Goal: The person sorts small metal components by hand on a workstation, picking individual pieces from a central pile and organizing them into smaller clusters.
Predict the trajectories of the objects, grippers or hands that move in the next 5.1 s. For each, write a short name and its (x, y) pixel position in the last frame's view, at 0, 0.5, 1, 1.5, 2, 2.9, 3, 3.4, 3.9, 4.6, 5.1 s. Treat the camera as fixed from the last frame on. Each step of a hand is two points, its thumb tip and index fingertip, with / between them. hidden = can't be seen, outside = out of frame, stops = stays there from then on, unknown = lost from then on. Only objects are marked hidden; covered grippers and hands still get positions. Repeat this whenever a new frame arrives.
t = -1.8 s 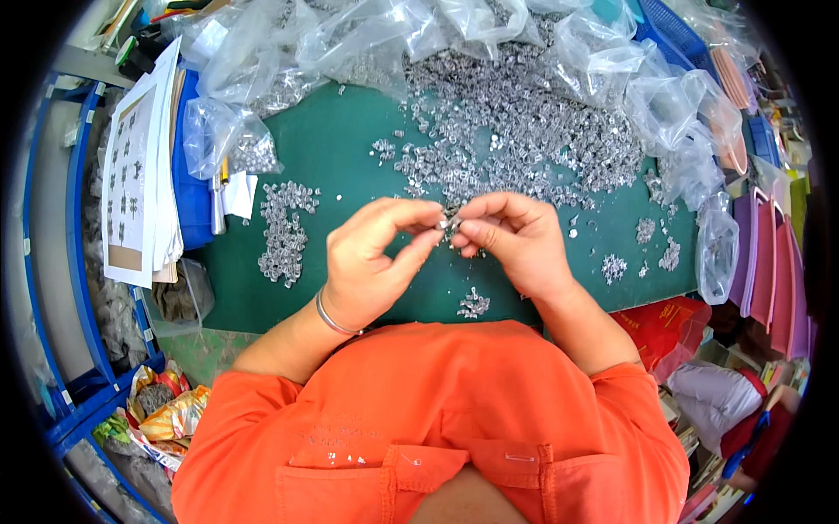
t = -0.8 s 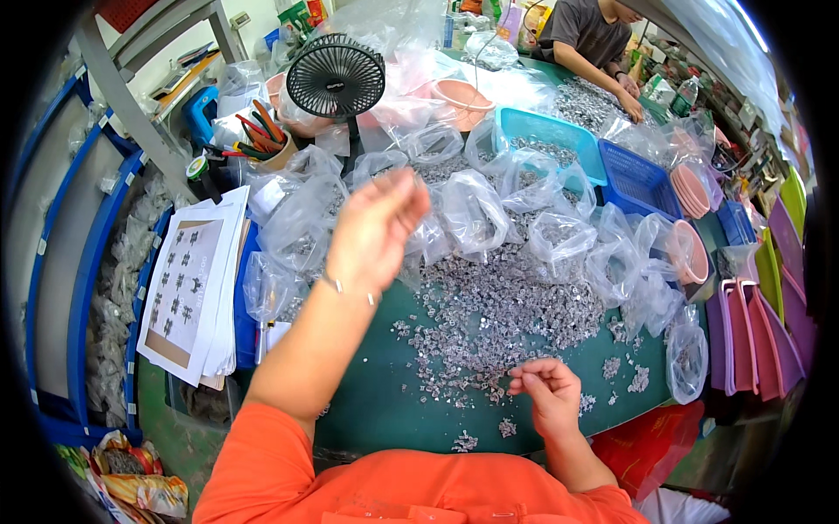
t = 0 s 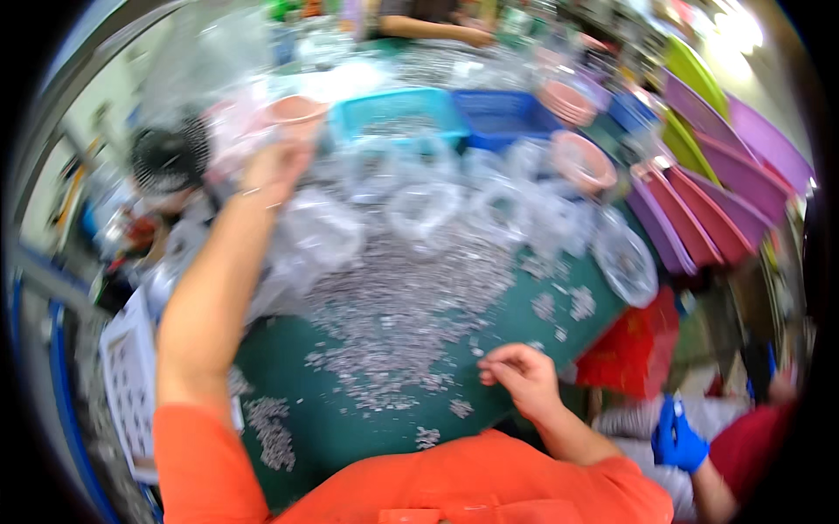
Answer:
small silver metal piece: hidden hidden hidden hidden hidden hidden hidden hidden (440, 353) (407, 373) hidden
left hand: (287, 147)/(289, 143) (319, 210)/(328, 181) (384, 287)/(388, 251) (402, 297)/(408, 264) (405, 299)/(409, 266) (374, 371)/(382, 384) (374, 372)/(382, 384) (375, 372)/(381, 383) (412, 380)/(406, 366) (397, 376)/(399, 368) (275, 363)/(278, 350)
right hand: (489, 365)/(486, 359) (490, 381)/(486, 374) (492, 390)/(486, 385) (490, 387)/(487, 383) (489, 389)/(484, 384) (489, 342)/(486, 333) (478, 342)/(474, 335) (493, 321)/(492, 311) (441, 358)/(441, 334) (415, 376)/(416, 362) (432, 378)/(427, 372)

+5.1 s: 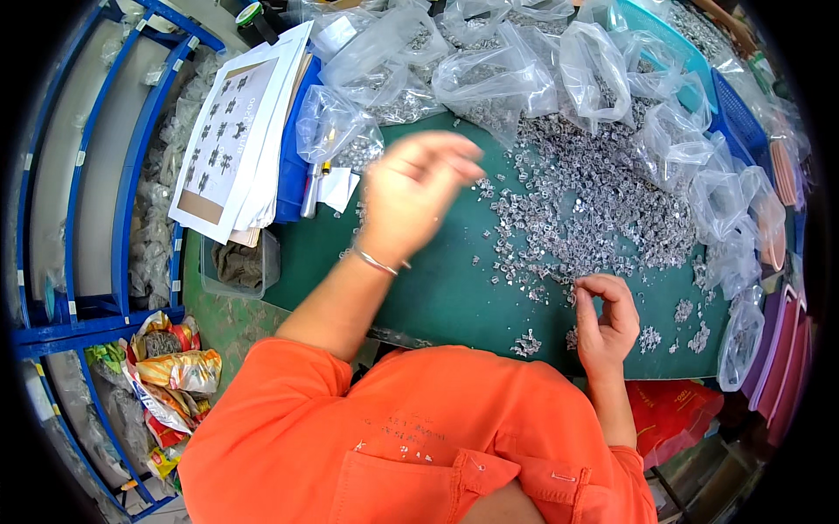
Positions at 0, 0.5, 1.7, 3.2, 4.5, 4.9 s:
small silver metal piece: hidden hidden (573, 248) (555, 268) hidden hidden
left hand: (453, 159)/(467, 148) (380, 71)/(380, 64) (563, 246)/(569, 236) (544, 259)/(545, 260) (515, 282)/(527, 272) (503, 302)/(514, 294)
right hand: (580, 291)/(587, 282) (605, 303)/(609, 298) (581, 242)/(569, 234) (564, 273)/(568, 263) (634, 241)/(638, 239) (638, 236)/(637, 237)

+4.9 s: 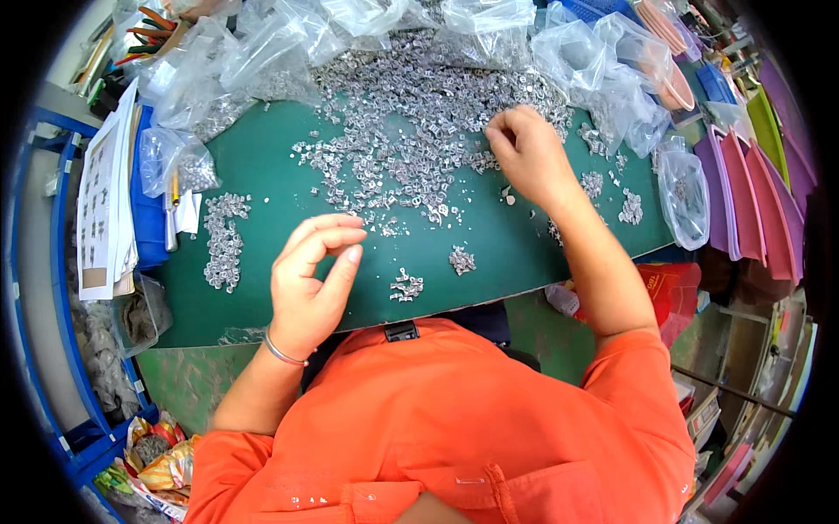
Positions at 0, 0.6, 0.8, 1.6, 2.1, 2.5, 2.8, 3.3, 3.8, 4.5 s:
left hand: (353, 250)/(359, 236) (322, 276)/(328, 266) (323, 277)/(328, 270) (384, 244)/(394, 222) (364, 211)/(369, 195) (369, 225)/(371, 204) (364, 228)/(368, 207) (362, 229)/(368, 207) (369, 231)/(375, 207) (372, 234)/(377, 208)
right hand: (495, 129)/(497, 131) (494, 123)/(499, 122) (495, 120)/(501, 121) (455, 194)/(449, 186) (482, 182)/(475, 174) (497, 188)/(491, 181) (493, 196)/(495, 185) (648, 202)/(649, 200) (500, 214)/(483, 192) (460, 158)/(457, 149)

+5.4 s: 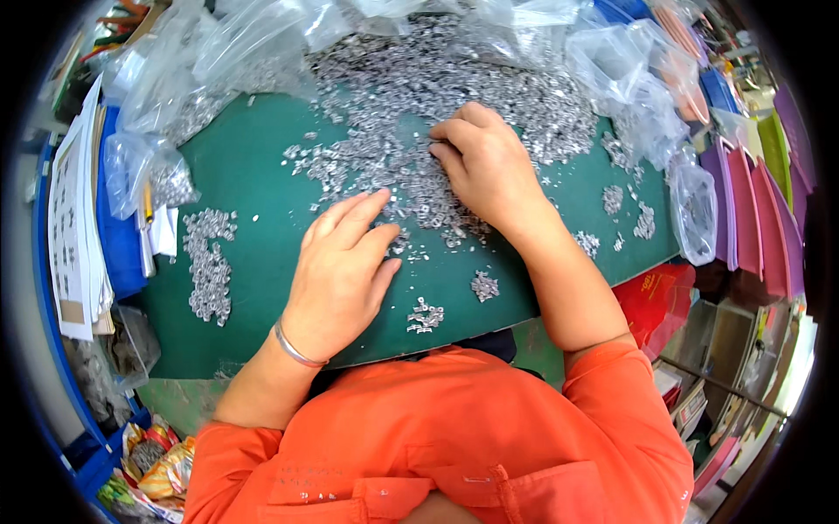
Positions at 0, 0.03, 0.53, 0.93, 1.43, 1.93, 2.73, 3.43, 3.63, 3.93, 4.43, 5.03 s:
right hand: (439, 143)/(438, 137) (437, 143)/(437, 138) (586, 179)/(587, 176) (559, 160)/(564, 156) (623, 128)/(620, 124) (634, 81)/(623, 69) (488, 149)/(488, 146) (503, 203)/(482, 188) (498, 211)/(482, 196) (502, 196)/(497, 184) (627, 66)/(626, 50) (496, 144)/(494, 135)

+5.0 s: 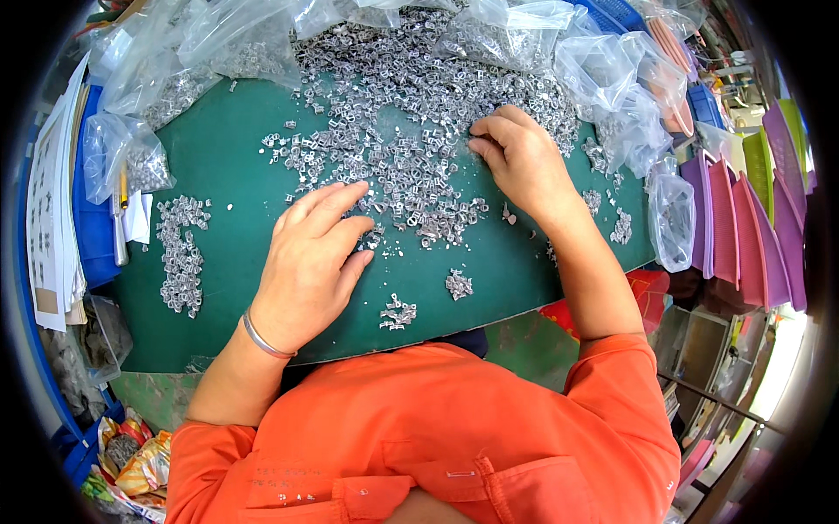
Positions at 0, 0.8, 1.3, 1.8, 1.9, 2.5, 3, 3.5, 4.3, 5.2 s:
left hand: (358, 256)/(368, 226) (458, 156)/(455, 154) (450, 132)/(441, 130) (388, 166)/(385, 159) (410, 167)/(408, 161) (384, 188)/(389, 179) (388, 206)/(392, 199) (388, 210)/(394, 192) (324, 217)/(328, 197) (379, 233)/(397, 206)
right hand: (479, 144)/(478, 135) (489, 136)/(495, 141) (495, 132)/(488, 139) (473, 159)/(466, 155) (452, 168)/(444, 162) (458, 178)/(453, 164) (454, 156)/(455, 151) (427, 167)/(431, 160) (541, 135)/(544, 132) (654, 188)/(635, 190)

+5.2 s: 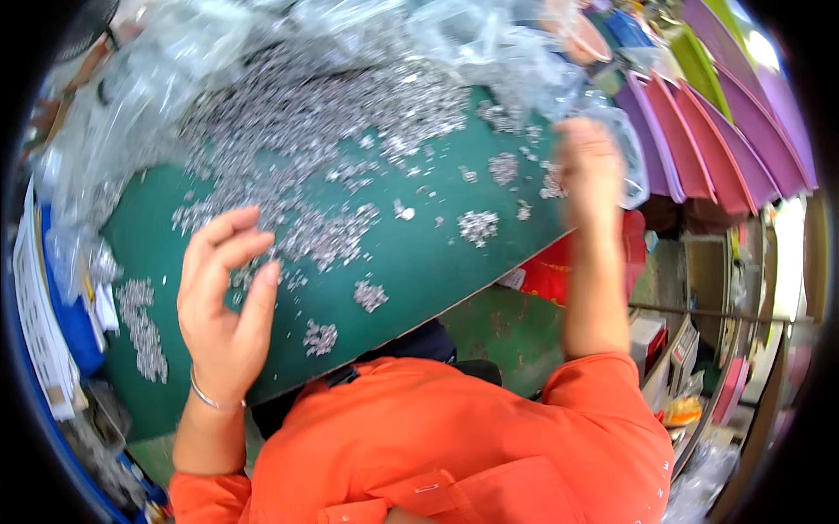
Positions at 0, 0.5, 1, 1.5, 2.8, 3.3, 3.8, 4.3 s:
left hand: (264, 270)/(265, 242) (259, 275)/(258, 250) (251, 279)/(249, 254) (271, 243)/(273, 216) (269, 239)/(271, 223) (280, 258)/(284, 242) (279, 248)/(272, 227) (189, 237)/(181, 219)
right hand: (571, 126)/(553, 135) (530, 126)/(525, 112) (389, 204)/(386, 194) (326, 177)/(317, 167) (334, 173)/(330, 175) (336, 170)/(333, 168) (293, 240)/(282, 213) (320, 202)/(310, 196)

